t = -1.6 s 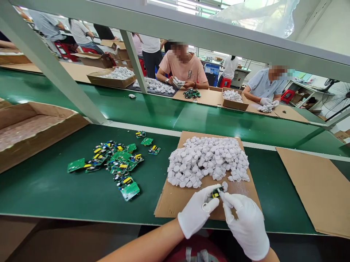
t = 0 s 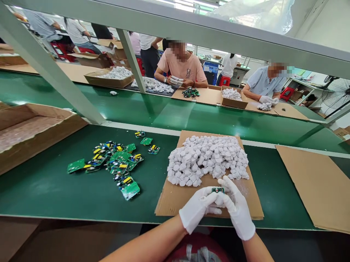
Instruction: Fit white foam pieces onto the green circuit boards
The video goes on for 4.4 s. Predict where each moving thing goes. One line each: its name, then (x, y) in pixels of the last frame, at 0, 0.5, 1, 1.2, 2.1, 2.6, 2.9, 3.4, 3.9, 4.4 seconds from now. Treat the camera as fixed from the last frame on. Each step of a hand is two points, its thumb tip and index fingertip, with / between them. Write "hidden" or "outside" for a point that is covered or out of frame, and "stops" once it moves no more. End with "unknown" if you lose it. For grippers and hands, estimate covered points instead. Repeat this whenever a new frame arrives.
green circuit board: (218, 191) (218, 190) (218, 190) (216, 194) (218, 192) (217, 191) (217, 190) (217, 190) (209, 183) hidden
small white foam piece: (219, 197) (218, 196) (218, 197) (218, 197) (218, 199) (218, 197) (217, 196) (217, 196) (211, 189) hidden
left hand: (220, 194)/(224, 198) (217, 190)/(220, 193) (221, 195)/(225, 198) (226, 203)/(225, 200) (219, 197)/(224, 197) (219, 194)/(223, 196) (220, 193)/(222, 195) (219, 195)/(221, 196) (213, 185)/(214, 186) (185, 123)/(181, 121)
right hand: (222, 196)/(222, 179) (215, 198)/(214, 181) (222, 195)/(215, 181) (219, 192)/(212, 185) (219, 195)/(211, 185) (219, 197)/(211, 185) (218, 193)/(210, 187) (213, 200)/(209, 187) (232, 184)/(226, 177) (223, 188)/(220, 180)

